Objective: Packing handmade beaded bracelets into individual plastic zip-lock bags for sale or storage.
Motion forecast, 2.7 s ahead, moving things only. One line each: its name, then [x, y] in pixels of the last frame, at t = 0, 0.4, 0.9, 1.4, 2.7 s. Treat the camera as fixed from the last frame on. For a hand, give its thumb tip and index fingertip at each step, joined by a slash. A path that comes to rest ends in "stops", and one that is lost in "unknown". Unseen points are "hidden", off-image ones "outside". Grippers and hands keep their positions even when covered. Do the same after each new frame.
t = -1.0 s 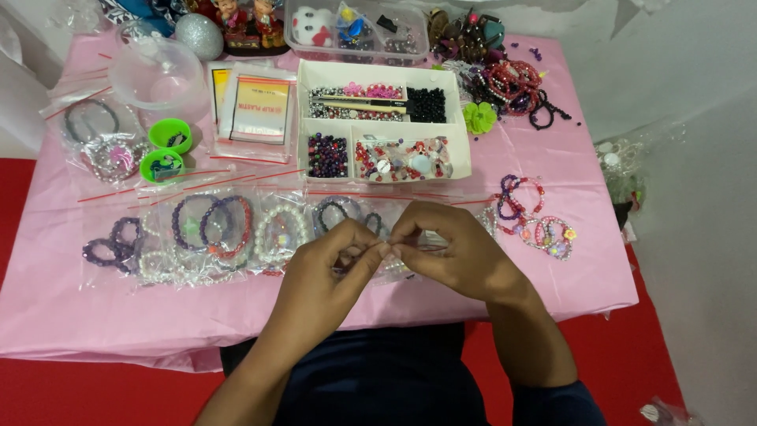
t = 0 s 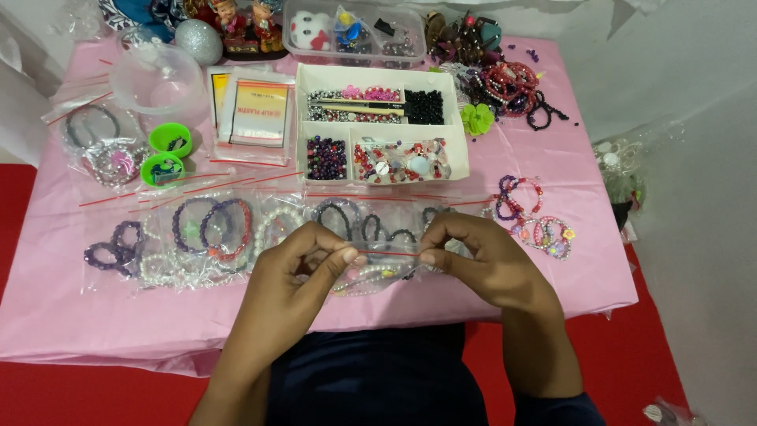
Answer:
clear zip-lock bag with pearl bracelets and yellow and pink charms: [381, 270] [378, 274] [391, 266] [393, 254] [362, 256]
left hand: [352, 254]/[344, 264] [343, 236]/[342, 237] [359, 249]/[358, 228] [375, 274]/[371, 264] [358, 276]/[347, 257]
right hand: [425, 254]/[424, 258] [416, 261]/[402, 238] [394, 257]/[393, 255] [408, 248]/[402, 249] [407, 254]/[402, 254]

